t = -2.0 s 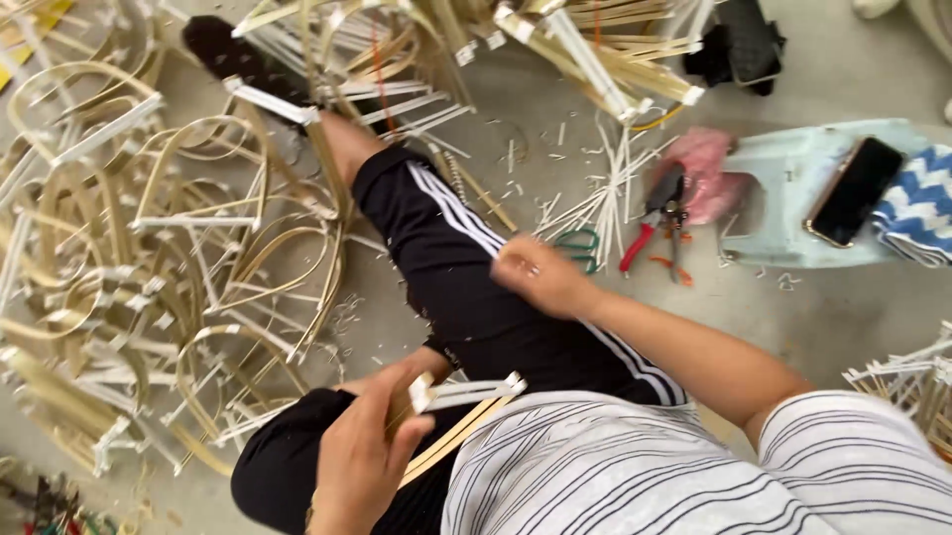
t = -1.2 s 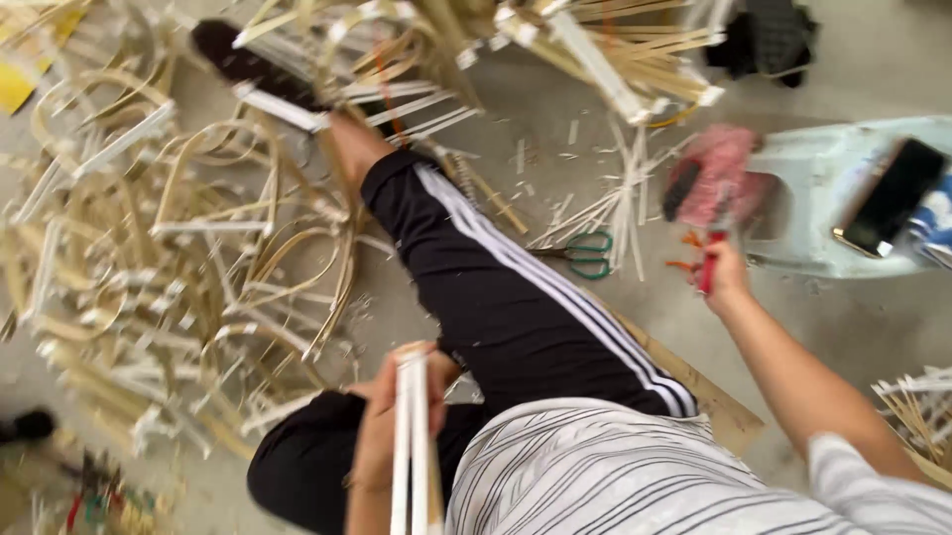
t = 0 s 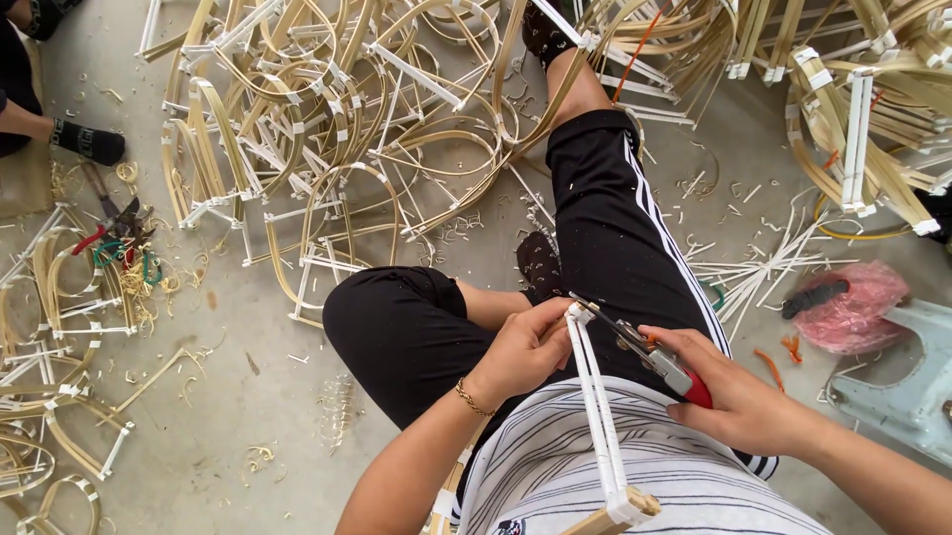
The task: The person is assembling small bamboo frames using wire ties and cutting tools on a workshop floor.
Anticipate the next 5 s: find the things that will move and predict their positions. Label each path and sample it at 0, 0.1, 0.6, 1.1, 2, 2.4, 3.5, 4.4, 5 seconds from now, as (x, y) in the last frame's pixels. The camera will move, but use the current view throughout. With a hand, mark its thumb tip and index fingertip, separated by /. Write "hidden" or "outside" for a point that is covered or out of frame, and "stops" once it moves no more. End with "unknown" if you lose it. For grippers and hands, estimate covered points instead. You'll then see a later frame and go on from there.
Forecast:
bamboo arch frame with white crossbar: (550, 446) (551, 447) (540, 421) (547, 402) (295, 161) hidden hidden hidden hidden
red-handled pruning shears: (652, 354) (652, 355) (628, 334) (659, 363) (842, 314) (821, 351) (813, 355) stops
bamboo arch frame with white crossbar: (535, 77) (535, 77) (535, 77) (535, 77) (535, 77) (535, 77) (369, 33) (549, 194) (496, 188)
thin strip with white spiral wrapping: hidden hidden hidden hidden hidden hidden (698, 170) (733, 185) (733, 185)
left hand: (579, 326)/(591, 313) (580, 330)/(592, 319) (564, 320)/(578, 315) (579, 330)/(595, 322) (248, 219)/(221, 223) (502, 211)/(494, 198) (397, 119)/(384, 88) (503, 255)/(509, 240) (521, 251)/(523, 243)
right hand: (673, 415)/(638, 325) (674, 412)/(641, 322) (642, 366)/(625, 325) (670, 399)/(652, 347) (815, 323)/(787, 313) (787, 351)/(838, 366) (689, 205)/(683, 212) (632, 339)/(678, 243) (719, 274)/(733, 229)

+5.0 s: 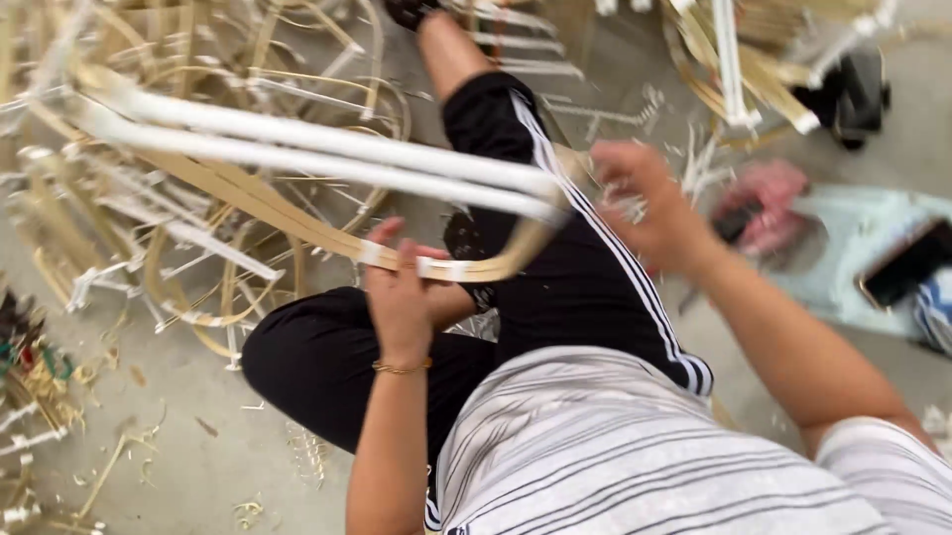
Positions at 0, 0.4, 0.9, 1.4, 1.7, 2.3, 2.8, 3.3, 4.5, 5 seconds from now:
bamboo arch frame with white crossbar: (350, 186) (312, 170) (404, 168) (560, 230) (536, 260) (532, 227) (428, 253) (440, 240) (451, 268) (469, 262)
green-handled scissors: hidden (643, 221) (650, 232) (663, 251) (537, 285) (528, 273) (505, 273) (525, 277) (527, 284) (533, 285)
left hand: (406, 239)/(408, 229) (378, 244)/(379, 232) (396, 253)/(402, 238) (404, 248)/(394, 214) (409, 249)/(410, 215) (399, 247)/(414, 213) (429, 249)/(451, 225) (437, 243)/(448, 224) (417, 241)/(440, 217) (426, 237)/(452, 232)
right hand: (601, 210)/(602, 162) (644, 247)/(643, 228) (625, 239)/(626, 232) (634, 242)/(619, 193) (555, 297)/(510, 265) (530, 286)/(509, 253) (510, 278)/(482, 256) (524, 297)/(502, 260) (518, 308)/(491, 263) (518, 307)/(490, 263)

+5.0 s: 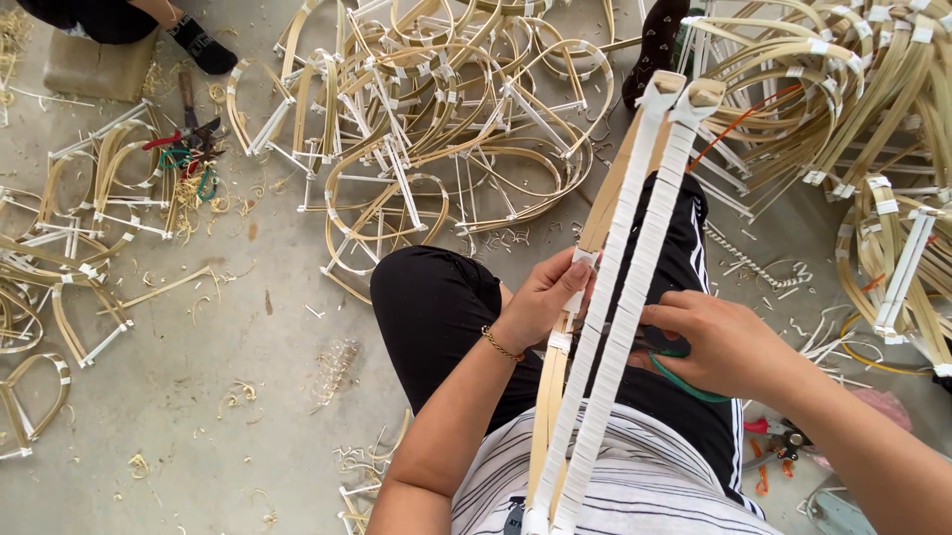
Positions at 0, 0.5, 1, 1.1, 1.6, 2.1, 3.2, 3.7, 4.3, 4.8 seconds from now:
bamboo arch frame with white crossbar: (607, 305) (585, 282) (668, 240) (665, 239) (608, 181) (643, 248) (620, 300) (593, 289) (685, 248) (624, 244)
green-handled scissors: (665, 351) (652, 353) (649, 354) (653, 357) (735, 324) hidden (754, 344) stops
left hand: (583, 265)/(603, 275) (595, 267)/(619, 257) (606, 259)/(625, 262) (609, 262)/(629, 266) (556, 252)/(561, 242) (566, 304)/(555, 292) (550, 227)/(557, 236) (478, 206)/(515, 183) (608, 301)/(621, 284) (626, 325)/(634, 316)
right hand: (629, 363)/(621, 316) (624, 372)/(621, 329) (628, 365)/(631, 332) (629, 367)/(628, 338) (724, 338)/(752, 300) (732, 284)/(711, 256) (669, 395)/(676, 339) (644, 393)/(641, 349) (672, 370)/(678, 361) (819, 401)/(824, 407)

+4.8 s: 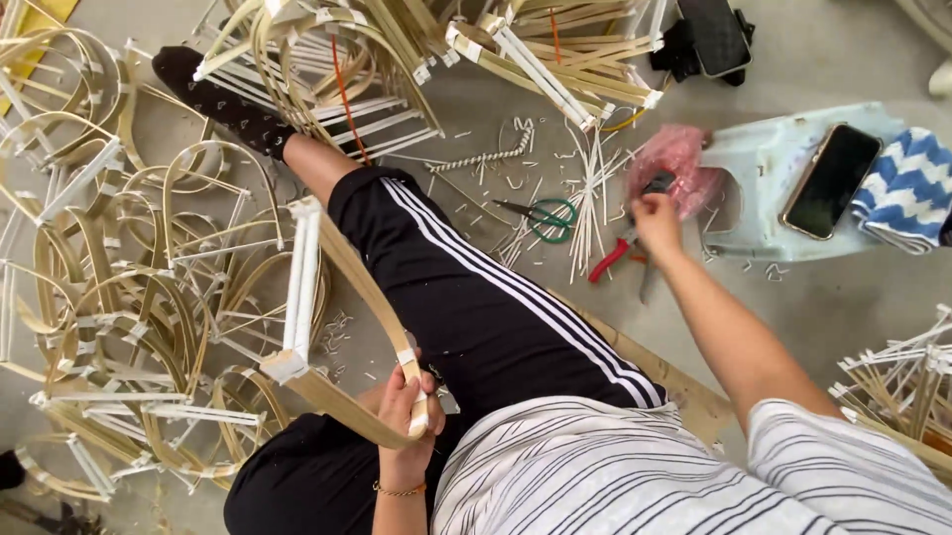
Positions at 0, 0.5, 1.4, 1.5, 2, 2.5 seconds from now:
bamboo arch frame with white crossbar: (342, 327) (390, 296) (366, 296) (272, 323) (335, 371) (486, 382)
black tool with red tip: (654, 189) (610, 214) (378, 311) (425, 384) (421, 366) (395, 383)
left hand: (413, 378)/(419, 354) (436, 361)/(437, 345) (385, 396)/(371, 368) (327, 414)/(306, 392) (319, 483)/(289, 499) (411, 461)/(372, 419)
right hand: (631, 202)/(641, 199) (612, 212)/(612, 193) (393, 293)/(382, 269) (421, 358)/(395, 338) (419, 340)/(402, 342) (398, 345)/(393, 349)

